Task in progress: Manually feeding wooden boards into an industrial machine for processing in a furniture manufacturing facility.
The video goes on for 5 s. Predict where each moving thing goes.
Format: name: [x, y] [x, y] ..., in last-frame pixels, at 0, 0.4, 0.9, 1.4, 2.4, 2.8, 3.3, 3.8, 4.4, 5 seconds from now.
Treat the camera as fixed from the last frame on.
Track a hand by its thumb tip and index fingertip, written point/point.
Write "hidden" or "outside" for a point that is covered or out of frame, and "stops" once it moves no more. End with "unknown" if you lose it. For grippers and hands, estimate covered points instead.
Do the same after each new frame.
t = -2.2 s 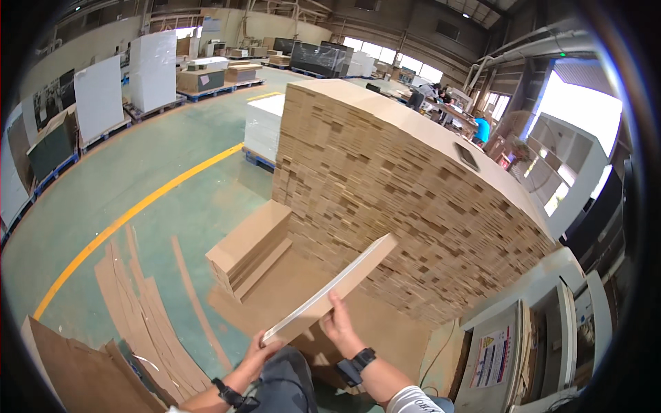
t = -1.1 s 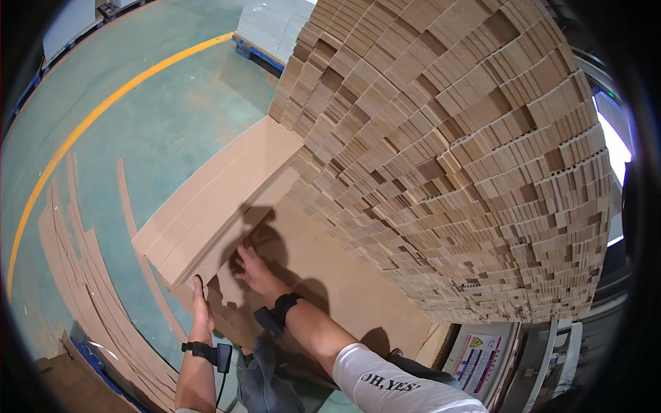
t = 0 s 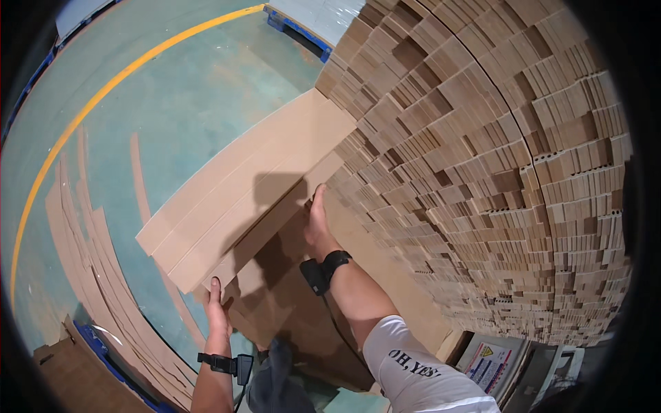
left hand: [215, 281]/[213, 279] [202, 273]/[199, 274] [372, 368]/[383, 366] outside outside outside outside outside unknown
right hand: [324, 185]/[314, 193] [351, 276]/[319, 275] outside outside outside outside outside outside unknown

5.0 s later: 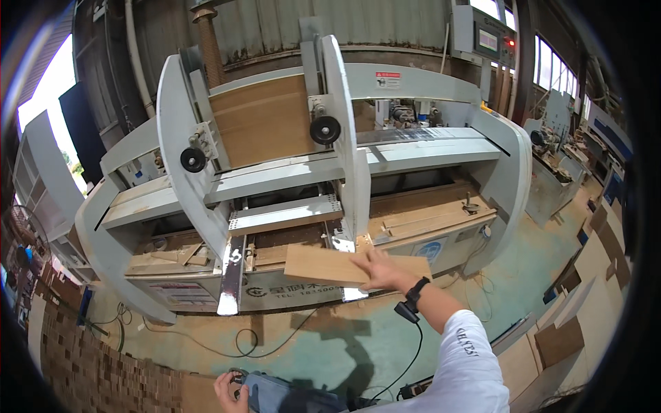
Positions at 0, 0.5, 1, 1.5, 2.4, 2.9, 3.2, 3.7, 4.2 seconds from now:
bundle of wooden slats with white edges: [356, 268] [351, 279] [351, 278] [351, 280] [327, 285] [302, 324] [186, 345] outside hidden
left hand: [249, 389]/[232, 376] [276, 295]/[263, 285] [284, 288]/[276, 280] [300, 288]/[296, 278] [303, 280]/[296, 269] [272, 358]/[270, 346] outside/[243, 408] outside unknown
right hand: [362, 287]/[352, 256] [361, 299]/[344, 272] [419, 252]/[420, 248] [411, 265]/[417, 241] [376, 288]/[354, 261] [372, 330]/[359, 310] [245, 366]/[227, 334] outside unknown

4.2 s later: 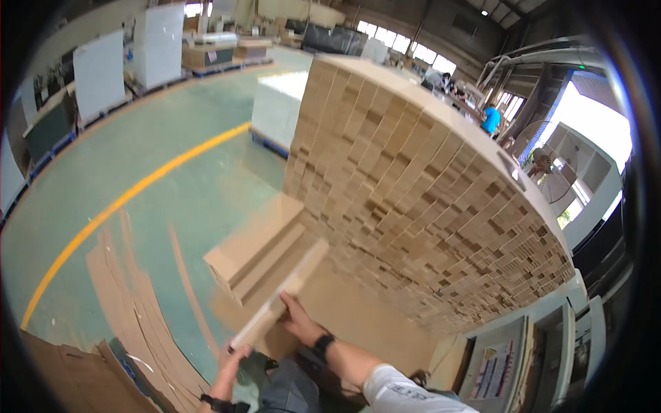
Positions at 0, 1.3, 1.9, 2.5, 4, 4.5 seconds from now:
bundle of wooden slats with white edges: [279, 296] [280, 250] stops
left hand: [249, 348]/[238, 339] [261, 329]/[274, 333] [390, 407]/outside outside outside outside
right hand: [284, 294]/[278, 293] [391, 350]/[381, 350] outside unknown

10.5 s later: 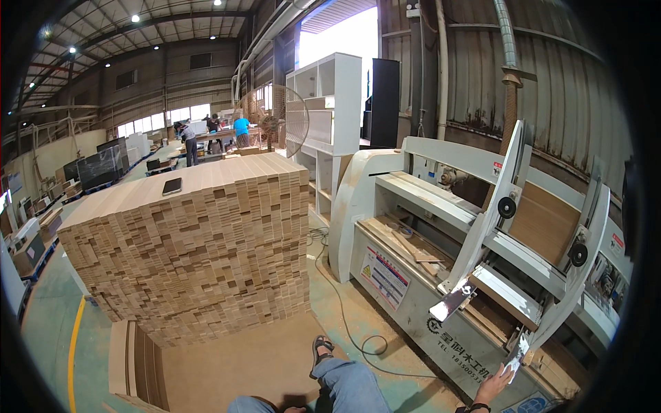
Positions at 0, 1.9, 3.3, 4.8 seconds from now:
left hand: [305, 407]/[307, 411] [310, 397]/[311, 401] [311, 393]/[312, 398] [474, 261]/[469, 268]

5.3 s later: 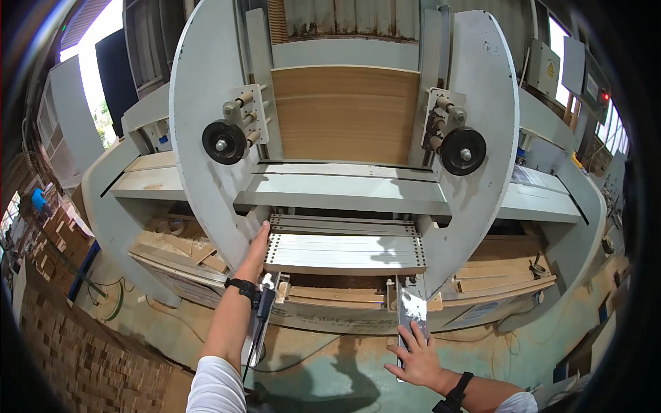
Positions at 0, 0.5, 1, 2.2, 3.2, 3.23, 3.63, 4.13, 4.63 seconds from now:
bundle of wooden slats with white edges: [345, 252] [354, 255] [349, 262] outside [412, 325] [412, 325] [418, 321] [359, 316] outside
left hand: [266, 223]/[273, 226] [290, 234]/[280, 228] [323, 290]/[325, 242] outside outside outside outside outside outside
right hand: [388, 368]/[392, 350] [389, 366]/[394, 350] [389, 365]/[393, 349] outside [418, 357]/[415, 320] [418, 357]/[415, 320] [424, 354]/[418, 316] [413, 372]/[420, 325] outside

